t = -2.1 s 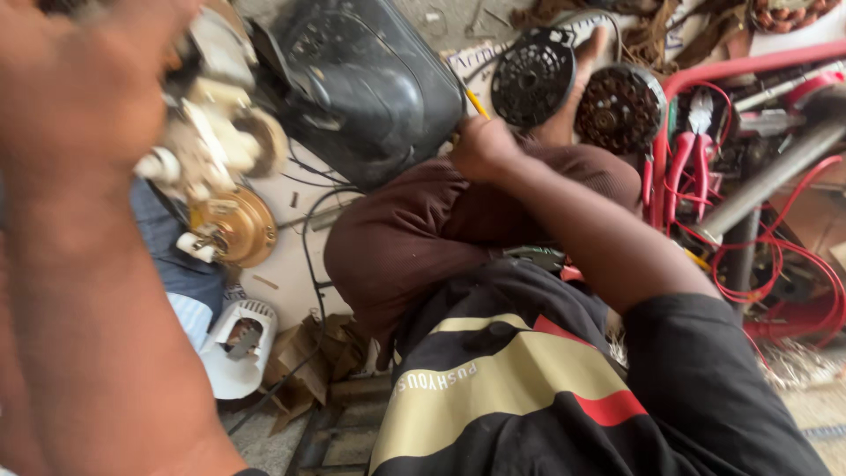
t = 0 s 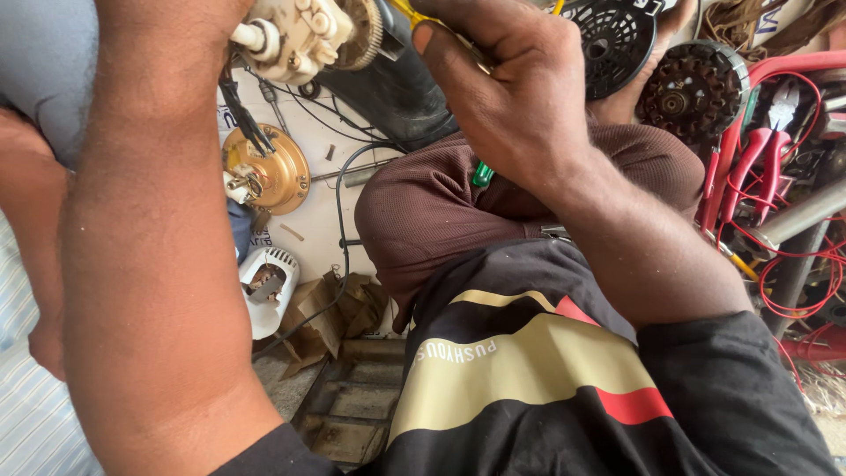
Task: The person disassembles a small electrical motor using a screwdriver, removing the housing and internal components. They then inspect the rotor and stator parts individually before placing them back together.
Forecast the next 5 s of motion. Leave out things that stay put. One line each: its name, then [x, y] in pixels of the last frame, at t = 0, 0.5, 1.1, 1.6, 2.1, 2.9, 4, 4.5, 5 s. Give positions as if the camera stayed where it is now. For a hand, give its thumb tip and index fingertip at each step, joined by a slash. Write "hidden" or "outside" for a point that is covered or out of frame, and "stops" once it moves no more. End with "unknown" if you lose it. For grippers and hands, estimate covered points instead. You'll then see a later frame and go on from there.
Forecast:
small yellow screwdriver: [418, 19] [424, 10] outside [436, 10] [426, 14] [417, 8] [408, 16] [490, 16] [402, 91]
rear motor housing with white gearbox: hidden hidden [320, 30] [330, 28] [327, 28] [330, 36] [333, 42] [290, 58] [291, 85]
right hand: [431, 32]/[423, 9] [444, 18]/[434, 70] outside [436, 6]/outside [444, 16]/outside [443, 12]/outside [432, 25]/outside [425, 21]/[443, 34] outside/[350, 14]

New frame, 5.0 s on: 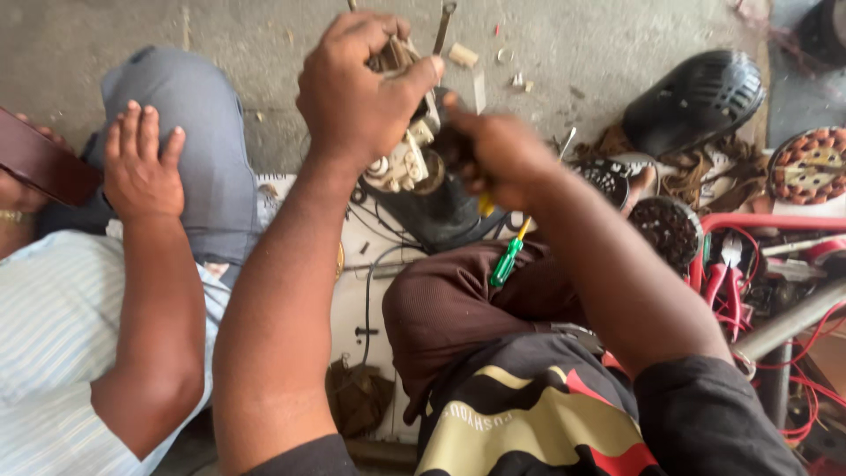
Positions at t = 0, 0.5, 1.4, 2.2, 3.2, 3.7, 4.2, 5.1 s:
small yellow screwdriver: [484, 165] [495, 154] [614, 125] [528, 235] [528, 235] [528, 235] [528, 235] hidden
copper-wound motor stator: [390, 73] [382, 70] [388, 56] hidden [400, 105] [419, 131] [486, 180] [460, 183]
rotor with long steel shaft: hidden hidden hidden hidden [394, 99] [413, 127] [477, 167] [451, 175]
rear motor housing with white gearbox: [403, 159] [398, 156] [406, 135] hidden [430, 156] [463, 189] [526, 239] [483, 250]
front metal motor housing with link arm: [383, 50] [376, 49] [377, 44] hidden [386, 63] [390, 93] [453, 133] [435, 143]
black plastic fan base: [439, 192] [439, 192] [439, 192] hidden [419, 196] [412, 207] [383, 171] [377, 177]
left hand: [430, 58]/[404, 29] [427, 56]/[397, 32] [420, 30]/[384, 26] unknown
right hand: [460, 88]/[451, 123] [477, 61]/[458, 112] [580, 118]/[580, 120] [499, 107]/[494, 123] [395, 62]/[385, 90] [444, 101]/[423, 130] [521, 155]/[493, 157] [482, 167]/[460, 174]

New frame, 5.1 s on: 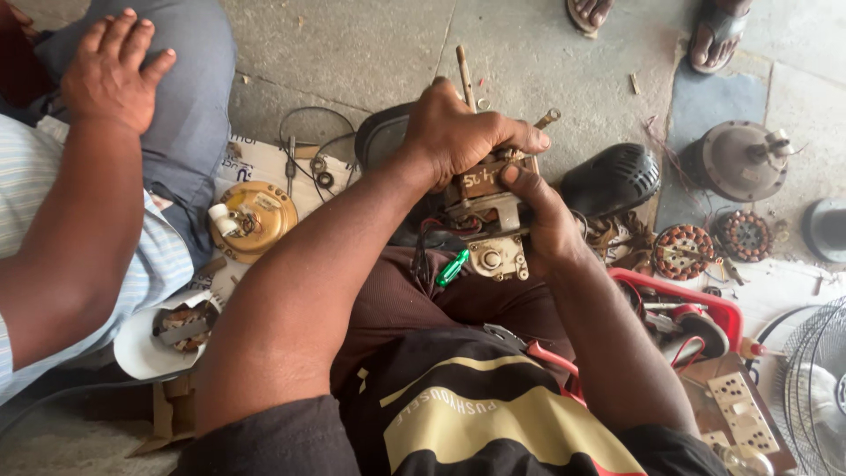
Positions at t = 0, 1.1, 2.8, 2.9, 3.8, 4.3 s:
copper-wound motor stator: [492, 181] [496, 199] [510, 256] [507, 257] [497, 245] [489, 251]
rotor with long steel shaft: [486, 172] [492, 190] [509, 243] [509, 244] [506, 233] [497, 246]
rear motor housing with white gearbox: [496, 247] [500, 264] [496, 310] [493, 307] [472, 281] [471, 278]
front metal motor housing with link arm: [482, 139] [482, 149] hidden [427, 97] [445, 100] [445, 100]
black plastic fan base: [403, 159] [404, 161] hidden [425, 175] [418, 174] [418, 174]
right hand: [516, 173]/[482, 178] [516, 201]/[507, 194] [523, 269]/[511, 237] [518, 273]/[511, 235] [481, 279]/[523, 231] [503, 302]/[518, 236]

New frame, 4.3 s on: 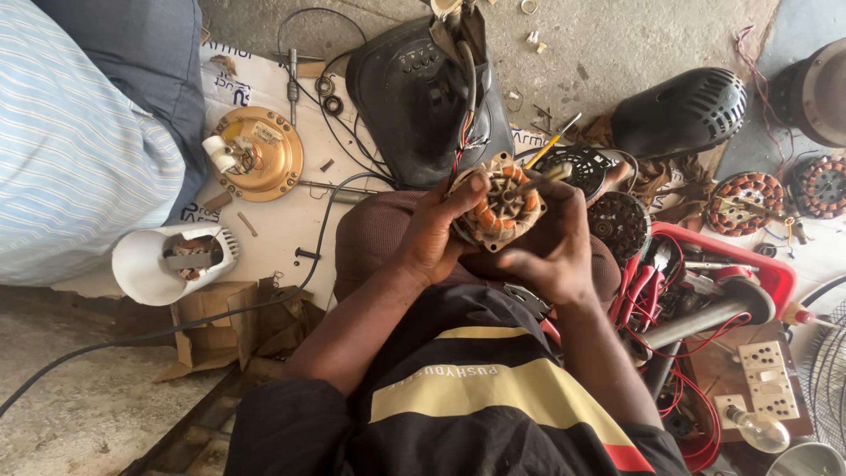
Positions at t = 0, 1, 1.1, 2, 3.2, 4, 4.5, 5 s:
copper-wound motor stator: [500, 201] [529, 201] [531, 201] [542, 195] [600, 162] [595, 124] [574, 98] [604, 89]
rotor with long steel shaft: [509, 196] [540, 198] [540, 195] [550, 189] [606, 158] [606, 119] [587, 94] [612, 86]
rear motor housing with white gearbox: [476, 230] [472, 223] [473, 221] [487, 219] [531, 193] [534, 152] [530, 140] [532, 149]
left hand: [475, 183]/[493, 176] [501, 267]/[491, 195] [508, 268]/[495, 196] [518, 257]/[503, 190] [489, 137]/[486, 167] [515, 168]/[500, 93] [566, 181]/[531, 60] [567, 196]/[531, 80]
right hand: [508, 262]/[535, 186] [544, 235]/[534, 163] [548, 231]/[524, 168] [560, 205]/[527, 163] [615, 162]/[594, 133] [612, 134]/[622, 76] [582, 113]/[598, 49] [625, 88]/[626, 27]

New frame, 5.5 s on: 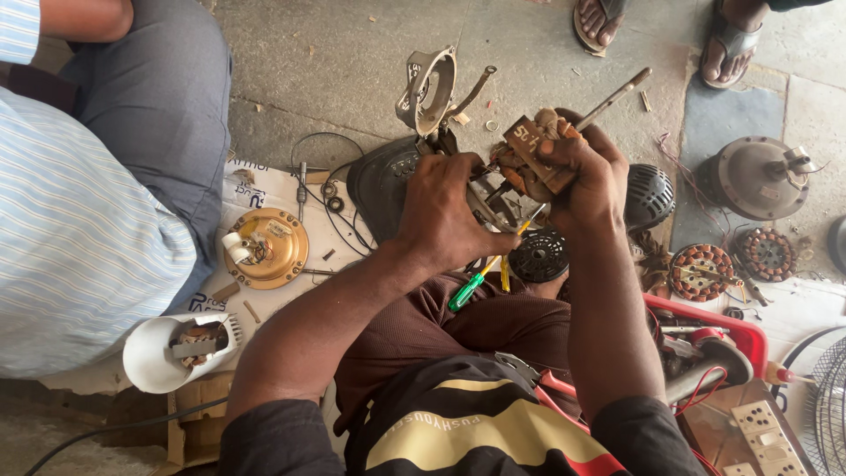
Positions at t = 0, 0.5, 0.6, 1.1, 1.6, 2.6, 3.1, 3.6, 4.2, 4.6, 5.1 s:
copper-wound motor stator: [539, 153] [539, 153] [520, 163] [518, 156] [509, 170] [515, 167] [511, 168] [529, 167] [522, 163] [502, 159] [469, 145]
rotor with long steel shaft: [547, 152] [542, 148] [524, 157] [519, 154] hidden hidden hidden hidden [523, 168] [517, 164] [511, 165]
rear motor housing with white gearbox: [486, 206] [472, 218] [463, 218] [463, 211] [464, 200] [509, 185] [497, 209] [517, 199] [452, 202] [478, 209] [478, 209]
left hand: [515, 241]/[478, 166] [484, 251]/[477, 176] [470, 260]/[467, 186] [454, 256]/[456, 187] [450, 259]/[453, 188] [500, 233]/[487, 151] [491, 254]/[447, 165] [497, 249]/[483, 209] [410, 230]/[410, 219] [485, 195]/[450, 147] [477, 153]/[469, 130]
right hand: [556, 148]/[549, 111] [543, 158]/[557, 98] [530, 165]/[536, 116] [526, 152]/[531, 109] [525, 148]/[531, 145] [521, 184]/[496, 172] [519, 191]/[483, 182] [521, 187]/[515, 168] [503, 197]/[531, 143] [481, 195]/[528, 110] [479, 214]/[521, 100]

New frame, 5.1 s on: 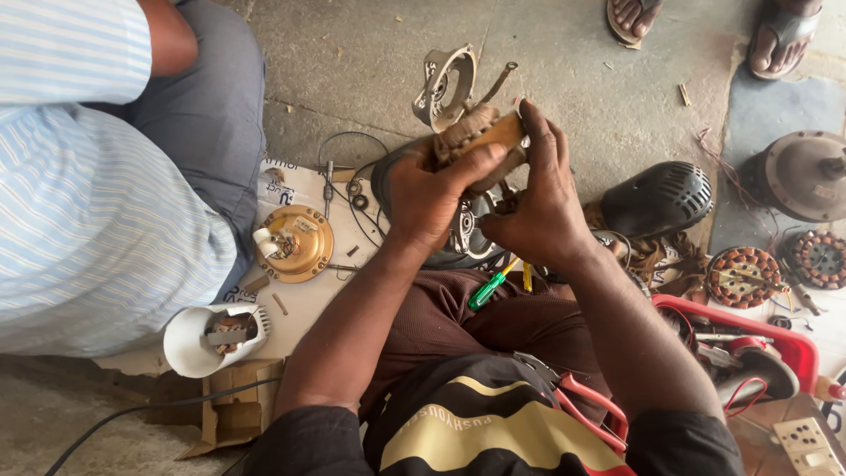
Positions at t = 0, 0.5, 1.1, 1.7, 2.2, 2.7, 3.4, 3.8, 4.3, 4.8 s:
copper-wound motor stator: [481, 145] [442, 143] [403, 167] [377, 151] [362, 172] [344, 184] [329, 210] [339, 217] [356, 223] [370, 218]
rotor with long steel shaft: [525, 165] [543, 261] [604, 368] [602, 375] [587, 366] [584, 363] [605, 333] [595, 329] [583, 305] [574, 307]
rear motor housing with white gearbox: [476, 227] [476, 227] [476, 227] [476, 227] [476, 227] [476, 227] [473, 165] [468, 176] [432, 175] [447, 177]
left hand: [488, 155]/[481, 130] [424, 137]/[439, 116] [348, 151]/[390, 128] [322, 150]/[367, 125] [318, 169]/[370, 147] [293, 180]/[339, 154] [293, 213]/[326, 197] [311, 219]/[363, 211] [329, 220]/[373, 211] [352, 207]/[386, 206]
right hand: [493, 215]/[535, 98] [532, 299]/[518, 219] [597, 377]/[572, 332] [583, 371]/[581, 356] [574, 378]/[572, 347] [579, 374]/[577, 346] [637, 337]/[608, 319] [625, 330]/[590, 311] [612, 308]/[582, 289] [593, 317]/[586, 294]

